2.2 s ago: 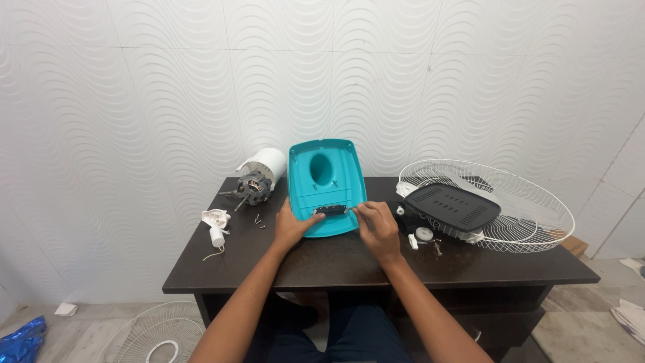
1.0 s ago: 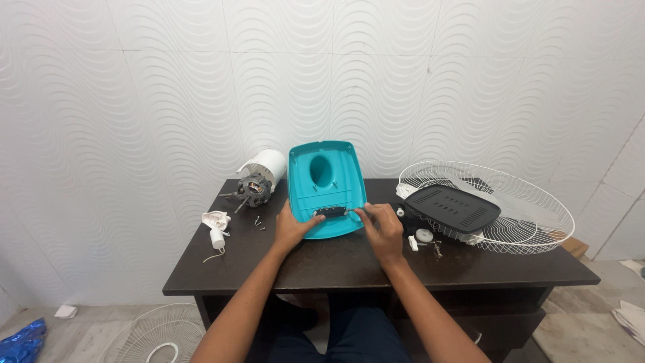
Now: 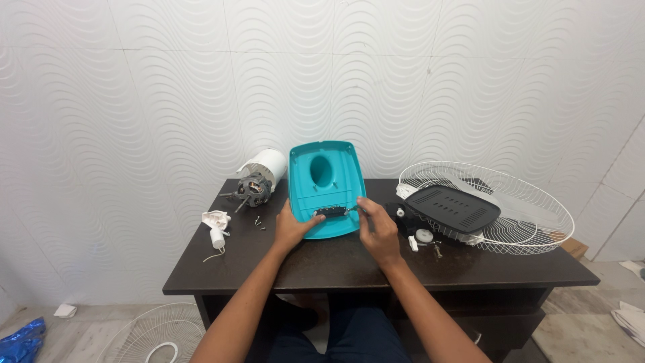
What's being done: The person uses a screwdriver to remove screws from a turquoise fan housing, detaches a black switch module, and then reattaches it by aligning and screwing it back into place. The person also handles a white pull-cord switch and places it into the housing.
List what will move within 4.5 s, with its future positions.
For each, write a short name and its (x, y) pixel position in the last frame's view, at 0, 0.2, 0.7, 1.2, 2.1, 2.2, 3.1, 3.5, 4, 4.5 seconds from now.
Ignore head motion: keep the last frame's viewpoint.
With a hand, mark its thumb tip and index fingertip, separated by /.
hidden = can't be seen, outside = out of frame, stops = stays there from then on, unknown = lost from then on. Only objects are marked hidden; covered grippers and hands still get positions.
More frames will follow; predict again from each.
right hand: (359, 211)/(360, 199) (358, 210)/(362, 201) (357, 211)/(362, 206) (353, 214)/(357, 211) (350, 218)/(357, 222) (350, 219)/(357, 222) (353, 217)/(354, 216) stops

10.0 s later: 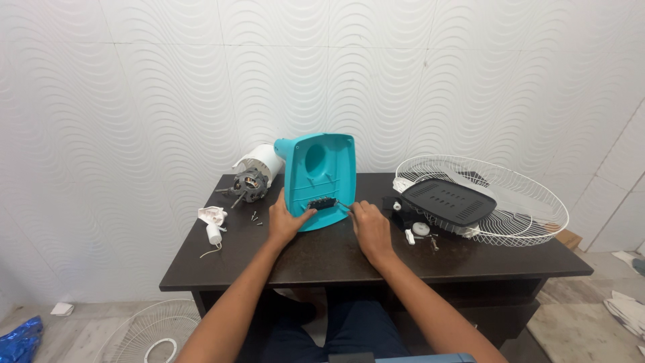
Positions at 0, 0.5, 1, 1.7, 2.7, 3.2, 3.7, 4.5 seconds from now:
turquoise fan housing: (319, 180) (320, 181) (321, 182) (324, 184) (324, 183) (328, 183) (333, 182) (340, 182)
small screwdriver: (347, 207) (348, 209) (348, 209) (368, 207) (375, 208) (345, 222) stops
left hand: (316, 210)/(297, 186) (316, 211)/(297, 185) (316, 211)/(299, 189) (318, 212)/(303, 193) (306, 207)/(300, 190) (314, 213)/(308, 196) (316, 212)/(308, 194) (323, 220)/(314, 203)
right hand: (350, 214)/(352, 211) (350, 214)/(353, 213) (351, 216)/(356, 215) (370, 211)/(373, 208) (369, 210)/(372, 208) (335, 222)/(333, 216) stops

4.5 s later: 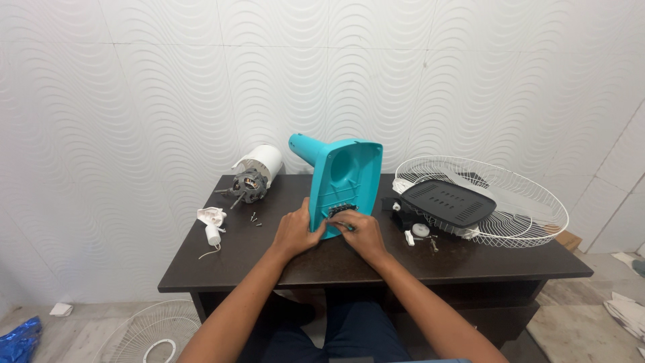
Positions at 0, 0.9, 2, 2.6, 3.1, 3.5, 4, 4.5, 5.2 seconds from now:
turquoise fan housing: (342, 184) (346, 184) (344, 183) (346, 183) (347, 182) (347, 183) (337, 181) (328, 176) (323, 176)
small screwdriver: (345, 226) (343, 226) (343, 224) (344, 222) (344, 222) (343, 223) (346, 221) (339, 214) (330, 213)
left hand: (324, 221)/(315, 204) (327, 224)/(318, 203) (326, 222)/(316, 203) (327, 222)/(318, 201) (328, 223)/(319, 200) (328, 222)/(319, 201) (325, 216)/(311, 200) (318, 211)/(306, 193) (315, 209)/(303, 193)
right hand: (333, 225)/(329, 218) (335, 226)/(331, 219) (338, 223)/(338, 210) (338, 223)/(339, 208) (334, 222)/(335, 210) (333, 223)/(337, 217) (336, 225)/(343, 214) (343, 223)/(339, 212) (335, 222)/(332, 211)

